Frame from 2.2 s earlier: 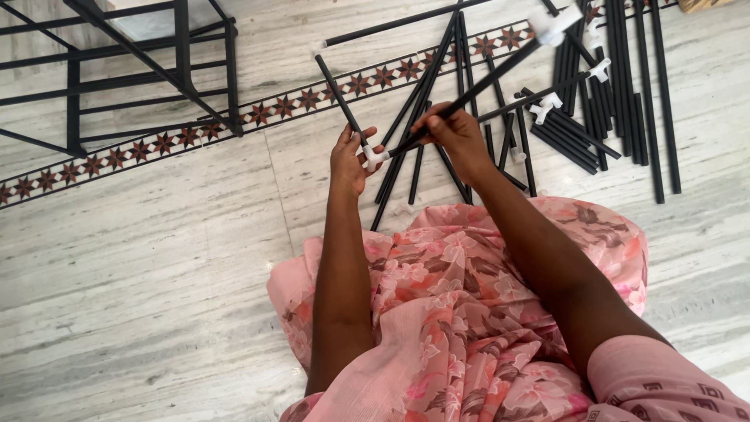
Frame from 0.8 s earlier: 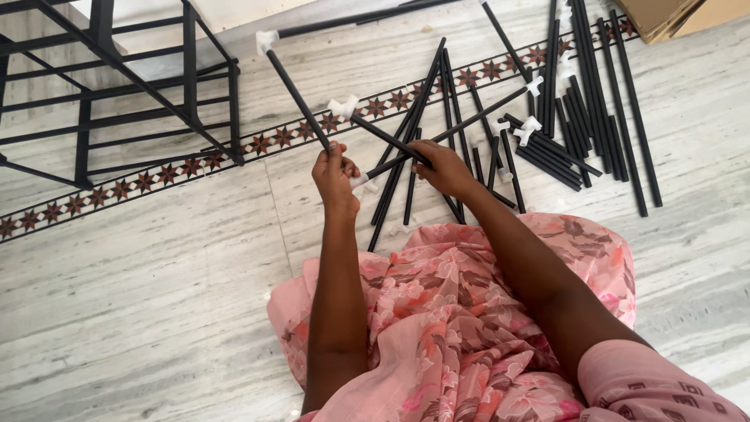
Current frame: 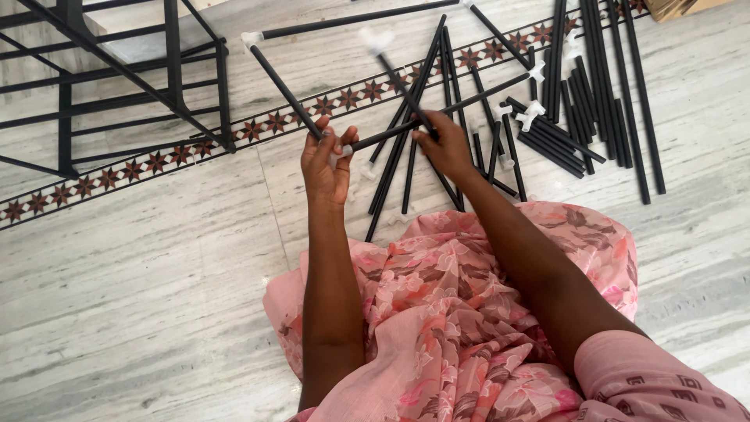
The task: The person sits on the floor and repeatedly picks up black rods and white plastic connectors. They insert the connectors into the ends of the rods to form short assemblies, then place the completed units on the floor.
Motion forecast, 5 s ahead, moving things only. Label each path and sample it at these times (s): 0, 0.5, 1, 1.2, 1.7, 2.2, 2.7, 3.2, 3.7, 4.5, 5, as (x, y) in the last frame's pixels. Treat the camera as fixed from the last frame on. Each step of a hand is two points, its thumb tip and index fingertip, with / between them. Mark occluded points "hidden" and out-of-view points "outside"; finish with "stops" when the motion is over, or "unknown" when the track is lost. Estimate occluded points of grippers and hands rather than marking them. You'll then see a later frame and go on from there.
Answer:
rectangular frame of black rods: (445, 111) (418, 91) (424, 92) (426, 97) (449, 78) (499, 26) (426, 128) (427, 138) (445, 122) (454, 131) (469, 139)
short black rod with white connector: (404, 94) (482, 119) (425, 171) (419, 175) stops
white plastic connector: (340, 155) (316, 150) (326, 148) (333, 148) (374, 113) (479, 101) (577, 90) (561, 105) (575, 98) (569, 99) (578, 98)
white plastic connector: hidden hidden hidden hidden hidden hidden (278, 164) (290, 171) (299, 145) hidden hidden
white plastic connector: hidden hidden hidden hidden hidden hidden (278, 99) (276, 86) (280, 67) (287, 59) (302, 88)
left hand: (329, 130)/(327, 118) (295, 129)/(302, 126) (298, 129)/(311, 122) (305, 127)/(321, 121) (342, 127)/(355, 110) (336, 129)/(332, 125) (307, 156)/(297, 151) (295, 155)/(308, 153) (293, 144)/(299, 141) (327, 144)/(334, 157) (335, 158)/(341, 177)
right hand: (414, 132)/(418, 116) (479, 135)/(465, 144) (422, 174)/(428, 176) (425, 159)/(437, 139) (434, 82)/(425, 82) outside (508, 100)/(502, 104) (474, 121)/(478, 133) (380, 139)/(374, 126) (341, 163)/(339, 156) (348, 181)/(350, 178)

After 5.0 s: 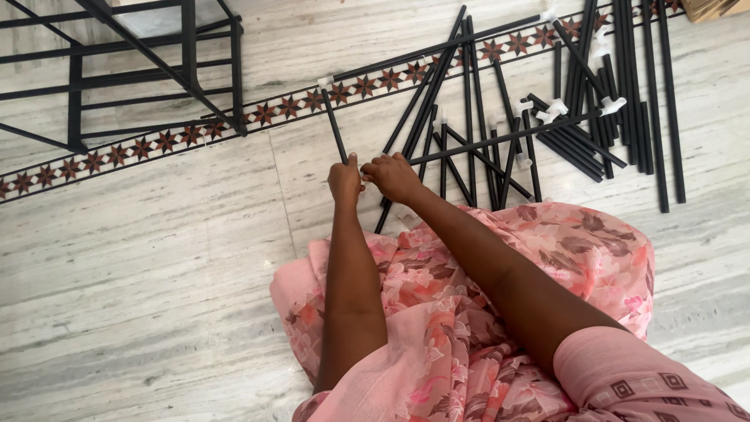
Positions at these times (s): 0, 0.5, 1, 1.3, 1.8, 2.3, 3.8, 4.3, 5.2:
white plastic connector: hidden (359, 192) (361, 177) (361, 174) (362, 168) (347, 152) (355, 148) stops
white plastic connector: (325, 81) (315, 76) (322, 78) (324, 75) (323, 74) (335, 62) stops
left hand: (353, 154)/(358, 173) (341, 156)/(352, 163) (347, 149)/(345, 155) (373, 153)/(364, 163) (362, 155)/(361, 161) (360, 152)/(358, 142) (357, 153)/(358, 143) (359, 158)/(360, 144) (363, 150)/(349, 151)
right hand: (366, 178)/(368, 175) (367, 195)/(368, 187) (372, 175)/(371, 168) (375, 164)/(373, 162) (376, 161)/(375, 157) (380, 155)/(379, 149) stops

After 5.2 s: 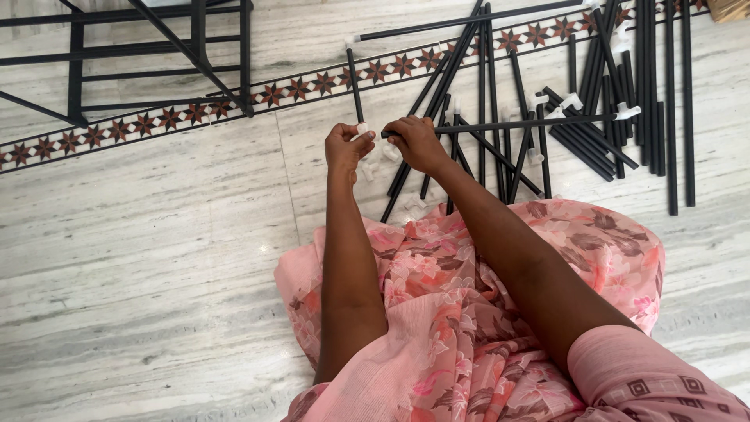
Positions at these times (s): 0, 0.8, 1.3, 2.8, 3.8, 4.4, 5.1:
white plastic connector: (627, 111) (626, 113) (626, 112) (630, 114) (647, 109) stops
white plastic connector: (362, 129) (369, 130) (365, 128) (379, 146) (378, 151) (378, 146) (380, 143)
left hand: (372, 133)/(358, 134) (377, 134)/(361, 131) (368, 124)/(371, 127) stops
right hand: (389, 139)/(386, 132) (387, 141)/(385, 135) (381, 141)/(378, 133) (385, 147)/(392, 151) (387, 158)/(387, 148) (387, 154)/(388, 144) (388, 151)/(390, 142)

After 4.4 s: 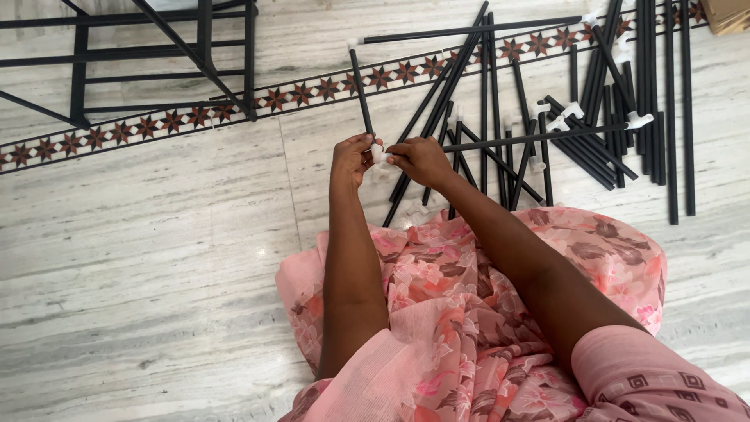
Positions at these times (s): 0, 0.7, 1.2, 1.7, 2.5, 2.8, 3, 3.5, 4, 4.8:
rectangular frame of black rods: (510, 141) (510, 139) (510, 142) (512, 128) (505, 134) (504, 141) (503, 144) (547, 156) (534, 154) (544, 168)
white plastic connector: (639, 121) (639, 119) (638, 122) (646, 93) (623, 100) (628, 115) (627, 117) (654, 112) (616, 73) (633, 95)
white plastic connector: (379, 154) (381, 151) (378, 156) (378, 154) (381, 163) (379, 163) (380, 165) (440, 188) (440, 235) (438, 247)
white plastic connector: (354, 42) (355, 40) (354, 43) (350, 64) (341, 57) (345, 49) (346, 50) (371, 72) (335, 122) (342, 127)
left hand: (370, 134)/(373, 134) (367, 133)/(376, 136) (371, 127)/(377, 140) (372, 131)/(374, 145) (371, 132)/(378, 143) (362, 127)/(376, 138) (368, 131)/(379, 141) (405, 170)/(406, 169) (334, 121)/(336, 117) (335, 125)/(339, 122)
right hand: (388, 160)/(389, 151) (389, 158)/(391, 149) (387, 162)/(388, 155) (388, 159)/(389, 153) (391, 168)/(390, 159) (388, 169)/(389, 160) (392, 171)/(391, 160) (389, 135)/(387, 121) (378, 182)/(370, 163) (379, 193)/(375, 174)

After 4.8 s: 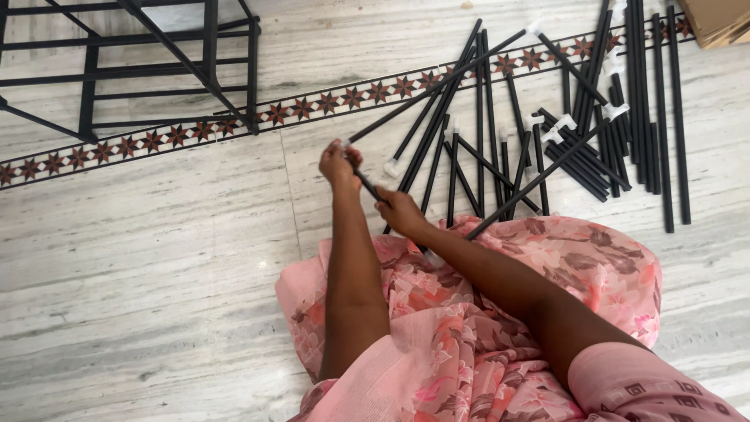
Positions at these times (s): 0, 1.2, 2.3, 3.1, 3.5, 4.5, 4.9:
rectangular frame of black rods: (536, 181) (546, 168) (553, 136) stops
white plastic connector: (615, 111) (604, 91) (617, 36) (615, 57) stops
white plastic connector: (341, 144) (356, 135) (360, 144) (359, 141) (364, 144) (373, 137) (376, 136)
left hand: (334, 142)/(338, 140) (360, 127)/(359, 138) (368, 138)/(370, 145) (372, 142)/(362, 134) (378, 147)/(373, 136) (376, 143)/(374, 131) (380, 142)/(378, 131)
right hand: (376, 206)/(373, 188) (370, 120)/(363, 129) (395, 108)/(390, 113) (389, 113)/(389, 116) stops

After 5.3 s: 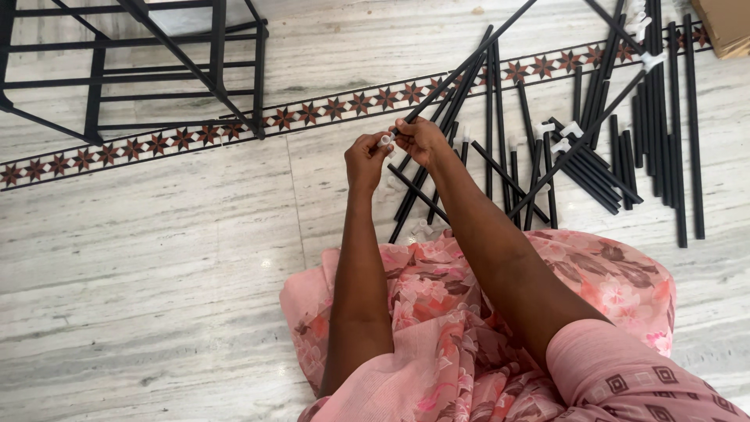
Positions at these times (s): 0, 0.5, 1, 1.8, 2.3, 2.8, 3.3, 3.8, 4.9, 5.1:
rectangular frame of black rods: (577, 147) (572, 147) (565, 156) (567, 158) (566, 159) (567, 160) (556, 166) (546, 163) (486, 156) (488, 155)
white plastic connector: (652, 61) (640, 61) (641, 62) (638, 66) (637, 71) (642, 76) (635, 87) (633, 88) (595, 114) (596, 113)
white plastic connector: hidden hidden hidden (501, 240) (496, 239) (494, 238) (468, 245) (455, 234) (402, 189) (392, 181)
white plastic connector: (387, 140) (385, 140) (376, 137) (377, 136) (379, 132) (377, 129) (369, 136) (359, 130) (314, 97) (315, 97)
left hand: (391, 146)/(389, 134) (388, 145)/(386, 135) (381, 143)/(380, 133) (380, 140)/(380, 130) (381, 139)/(378, 127) (377, 134)/(373, 128) (377, 142)/(363, 130) (368, 141)/(351, 133) (407, 186)/(398, 171) (398, 184)/(394, 172)
right hand: (397, 118)/(399, 122) (398, 123)/(398, 133) (405, 182)/(403, 172) (397, 168)/(393, 149) (394, 163)/(394, 155) (390, 156)/(388, 149) (397, 170)/(400, 156) (532, 157)/(530, 166) (454, 184)/(451, 185) (470, 172)/(469, 169)

